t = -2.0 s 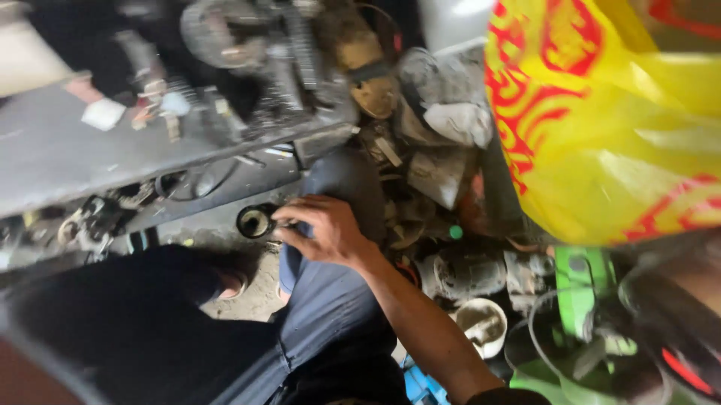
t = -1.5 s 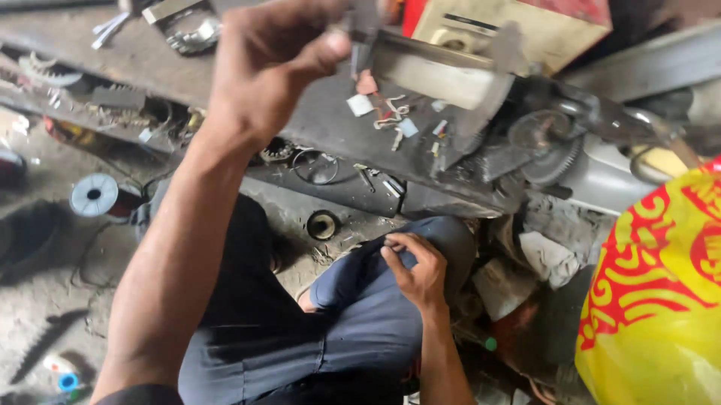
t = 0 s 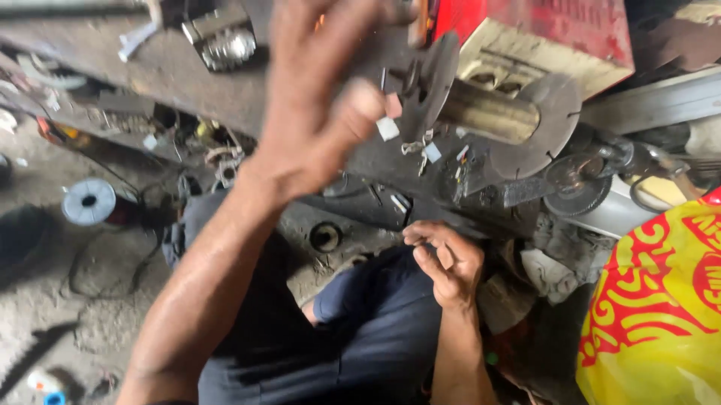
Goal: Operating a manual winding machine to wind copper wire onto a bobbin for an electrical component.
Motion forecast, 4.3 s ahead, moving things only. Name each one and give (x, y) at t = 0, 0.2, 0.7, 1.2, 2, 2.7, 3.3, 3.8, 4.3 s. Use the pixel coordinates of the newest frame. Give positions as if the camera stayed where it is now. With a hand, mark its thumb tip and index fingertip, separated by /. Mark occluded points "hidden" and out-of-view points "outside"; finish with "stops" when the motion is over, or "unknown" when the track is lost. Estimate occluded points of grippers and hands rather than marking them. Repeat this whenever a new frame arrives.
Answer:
winding bobbin with metal end discs: (490, 113) (505, 102) (493, 106) (487, 105) (489, 101) (503, 104) (451, 85) (427, 77) (450, 78)
round metal clamping nut: (412, 79) (412, 79) (436, 77) (430, 77) (430, 78) (430, 77) (417, 80) (385, 82) (420, 74)
left hand: (352, 100)/(385, 16) (352, 96)/(391, 5) (406, 94)/(387, 33) (424, 115)/(406, 40) (423, 119)/(408, 35) (429, 119)/(413, 31) (421, 115)/(405, 24) (369, 110)/(391, 9) (428, 85)/(420, 61)
right hand: (417, 247)/(415, 226) (423, 226)/(422, 198) (488, 144)/(471, 99) (468, 120)/(480, 83) (468, 116)/(482, 80) (397, 186)/(453, 156) (410, 114)/(445, 11) (383, 117)/outside (410, 132)/outside

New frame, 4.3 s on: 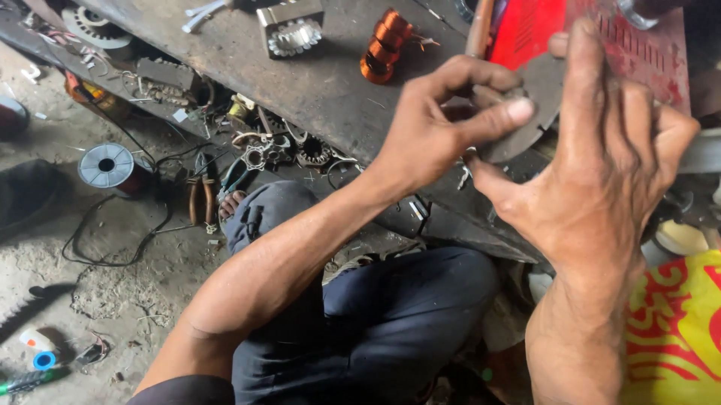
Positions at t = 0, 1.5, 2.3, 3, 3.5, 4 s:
winding bobbin with metal end discs: (541, 107) (562, 135) (556, 131) (553, 133) (564, 131) (570, 125)
round metal clamping nut: (513, 99) (500, 102) (494, 95) (486, 94) (506, 99) (514, 101)
left hand: (521, 111)/(511, 85) (521, 109)/(523, 101) (523, 107)/(518, 105) (508, 104)/(501, 85) (521, 122)/(524, 111) (523, 121)/(524, 114)
right hand: (476, 151)/(589, 29) (615, 227)/(622, 213) (639, 261)/(624, 252) (612, 216)/(612, 216) outside (498, 119)/(538, 82)

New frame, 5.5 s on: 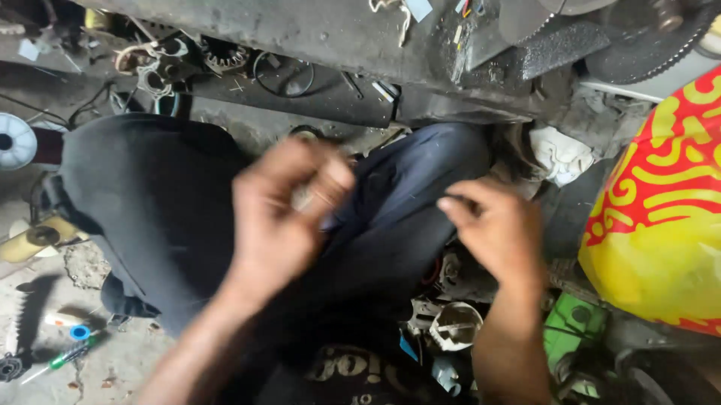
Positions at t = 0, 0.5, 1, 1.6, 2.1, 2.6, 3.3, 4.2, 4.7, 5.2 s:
thin copper wire: hidden hidden hidden hidden (224, 240) (234, 233) (276, 217) (272, 223) (276, 231) (266, 234)
left hand: (346, 165)/(343, 181) (387, 203)/(401, 212) (318, 244)/(312, 245) (73, 229)/(69, 225) (220, 264)/(224, 274) (238, 255)/(246, 249) (263, 255)/(268, 218) (256, 236)/(257, 236) (233, 247)/(237, 235) (245, 247)/(253, 249)
right hand: (441, 203)/(447, 188) (399, 241)/(405, 254) (313, 234)/(300, 220) (340, 209)/(339, 208) (260, 244)/(241, 199) (270, 249)/(261, 241) (308, 227)/(301, 227) (287, 210)/(289, 207) (286, 231)/(278, 238) (287, 225)/(286, 231)

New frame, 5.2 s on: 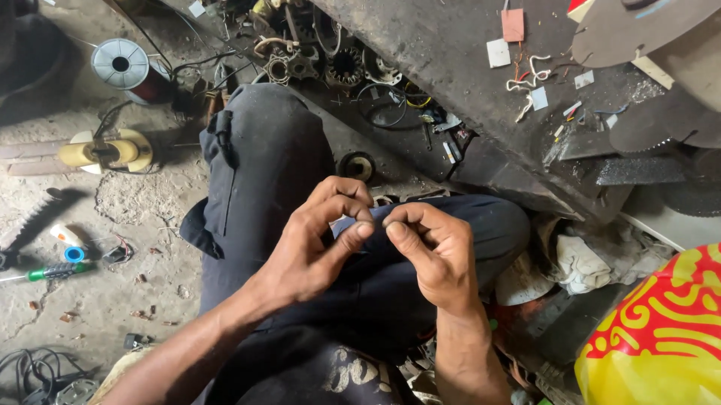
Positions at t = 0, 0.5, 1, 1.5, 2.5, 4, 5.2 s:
left hand: (368, 223)/(367, 228) (332, 191)/(336, 203) (300, 174)/(311, 186) (353, 247)/(375, 227) (369, 214)/(370, 226) (368, 230)/(368, 233) (373, 238)/(372, 240)
right hand: (392, 222)/(385, 227) (397, 219)/(390, 222) (408, 224)/(400, 222) (399, 227)/(375, 190) (381, 239)/(377, 243) (379, 227)/(370, 224) (383, 233)/(376, 227)

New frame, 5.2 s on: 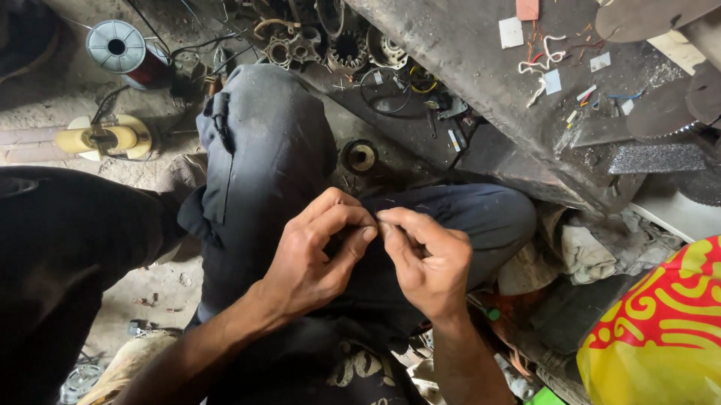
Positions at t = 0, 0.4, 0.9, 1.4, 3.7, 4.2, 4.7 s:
winding bobbin with metal end discs: (699, 32) (699, 32) (699, 32) (699, 32) hidden outside outside
thin copper wire: (377, 222) (377, 231) (380, 227) (378, 222) outside outside outside
left hand: (376, 227)/(376, 228) (366, 217)/(371, 215) (370, 228)/(378, 227) (357, 222)/(355, 230) unknown
right hand: (386, 221)/(379, 215) (393, 235)/(383, 232) (390, 230)/(380, 226) (394, 223)/(385, 218) outside outside outside

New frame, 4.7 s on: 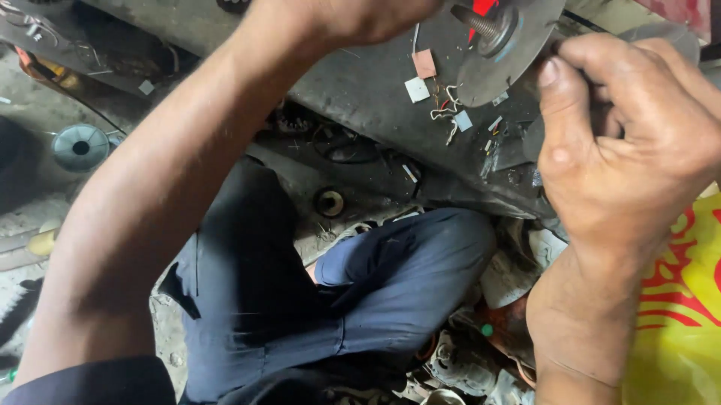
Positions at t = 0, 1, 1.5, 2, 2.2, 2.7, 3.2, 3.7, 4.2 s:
winding bobbin with metal end discs: (569, 39) (569, 39) (569, 39) (579, 78) (590, 68) (583, 72) stops
thin copper wire: (543, 54) (540, 59) (536, 60) (488, 146) (468, 147) (475, 173) (450, 197) (443, 130) (455, 134)
left hand: (455, 31)/(460, 38) (470, 58)/(452, 77) (466, 63)/(456, 72) (485, 7)/(456, 25) outside/(470, 33) (457, 142)/(458, 127) (479, 164)/(499, 144) (475, 169)/(489, 145) (476, 164)/(486, 144)
right hand: (561, 50)/(559, 55) (564, 41)/(558, 60) (571, 42)/(561, 61) (482, 177)/(479, 172) (438, 205)/(438, 196) (452, 228)/(450, 216) (428, 248)/(426, 237) (450, 115)/(447, 106) (447, 47)/(463, 37)

